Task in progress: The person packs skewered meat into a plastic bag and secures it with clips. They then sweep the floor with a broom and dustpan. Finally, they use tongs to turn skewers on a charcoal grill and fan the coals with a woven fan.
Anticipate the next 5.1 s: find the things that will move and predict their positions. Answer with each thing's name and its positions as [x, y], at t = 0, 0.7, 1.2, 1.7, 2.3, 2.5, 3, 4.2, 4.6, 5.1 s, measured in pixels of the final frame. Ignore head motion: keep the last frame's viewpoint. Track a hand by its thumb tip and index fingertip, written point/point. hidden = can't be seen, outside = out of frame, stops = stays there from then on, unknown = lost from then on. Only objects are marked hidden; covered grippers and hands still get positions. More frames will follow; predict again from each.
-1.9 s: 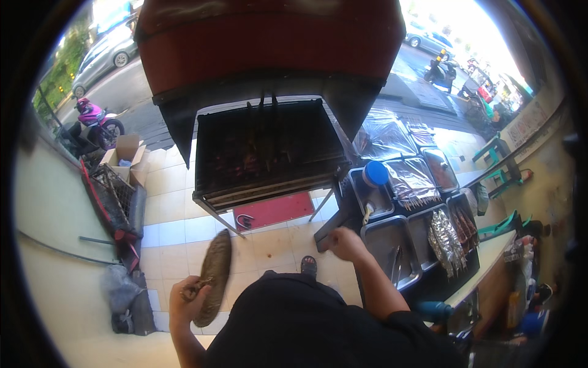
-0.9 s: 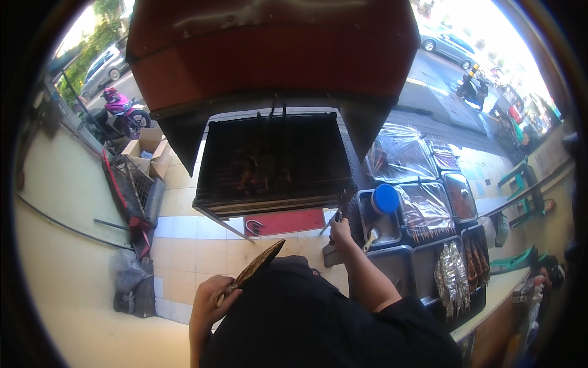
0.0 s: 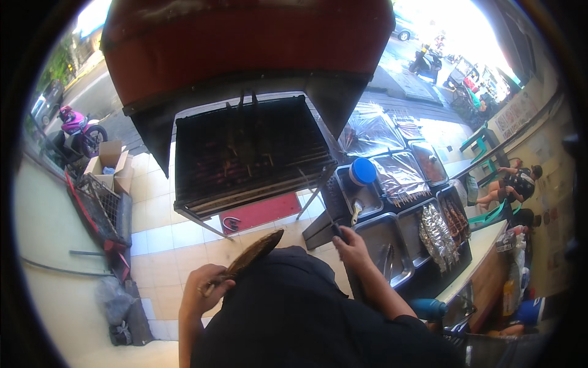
woven hand fan: [253, 255] [156, 225] [142, 243] [138, 246] [118, 268] [117, 366] [127, 289] [130, 225] [90, 335] [92, 340]
dark metal tongs: [330, 219] [306, 139] [309, 143] [316, 141] [288, 139] [289, 144] [306, 144] hidden hidden hidden
left hand: [226, 281]/[222, 273] [101, 263]/[107, 258] [109, 286]/[103, 279] [104, 290]/[100, 282] [98, 306]/[98, 296] [99, 331]/[95, 318] [107, 320]/[102, 304] [93, 264]/[92, 259] [86, 292]/[92, 278] [89, 298]/[92, 282]
right hand: [334, 234]/[334, 230] [315, 137]/[315, 136] [316, 148]/[315, 146] [325, 144]/[323, 142] [297, 140]/[291, 137] [300, 148]/[294, 141] [315, 142]/[312, 135] [323, 118]/[324, 118] [322, 121]/[324, 122] [310, 128]/[311, 127]

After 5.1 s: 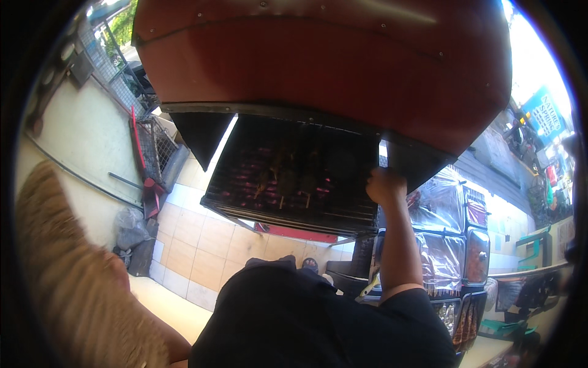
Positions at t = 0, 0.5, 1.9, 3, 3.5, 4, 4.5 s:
woven hand fan: [78, 285] [93, 283] [88, 308] [72, 320] [166, 257] [193, 286] [196, 292]
dark metal tongs: hidden [332, 175] [365, 204] [391, 208] [385, 222] [374, 218] [390, 213]
left hand: [89, 255]/[94, 246] [105, 253]/[108, 243] [97, 272]/[95, 266] [78, 277]/[77, 261] [136, 265]/[129, 251] [175, 291]/[172, 278] [180, 298]/[176, 287]
right hand: [369, 180]/[372, 178] [340, 177]/[339, 169] [372, 207]/[375, 205] [412, 224]/[412, 216] [399, 232]/[402, 229] [388, 228]/[390, 222] [419, 219]/[423, 226]

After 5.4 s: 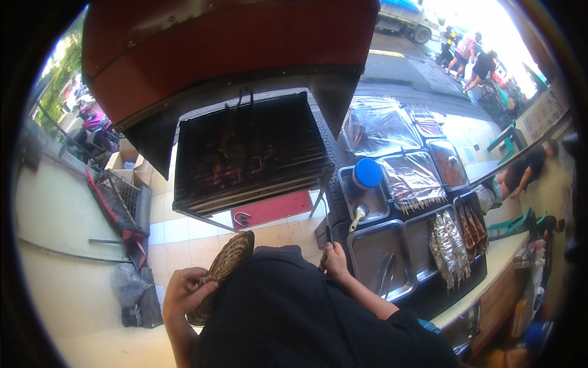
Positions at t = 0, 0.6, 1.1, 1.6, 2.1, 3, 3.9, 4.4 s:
woven hand fan: [223, 271] [223, 280] [225, 287] [255, 274] [207, 289] [178, 304] [177, 332] [183, 367]
dark metal tongs: [329, 230] [321, 189] [324, 188] [321, 188] [321, 188] [321, 188] hidden hidden
left hand: [213, 287]/[203, 274] [215, 298]/[204, 286] [220, 307]/[208, 298] [256, 287]/[246, 279] [197, 299]/[194, 272] [176, 309]/[169, 284] [170, 315]/[168, 313] [196, 340]/[183, 341]
right hand: [327, 243]/[325, 246] [311, 201]/[316, 209] [318, 190]/[324, 196] [269, 278]/[255, 251] [342, 352]/[337, 350] [342, 349]/[343, 348] [304, 294]/[306, 293] [354, 278]/[347, 282]

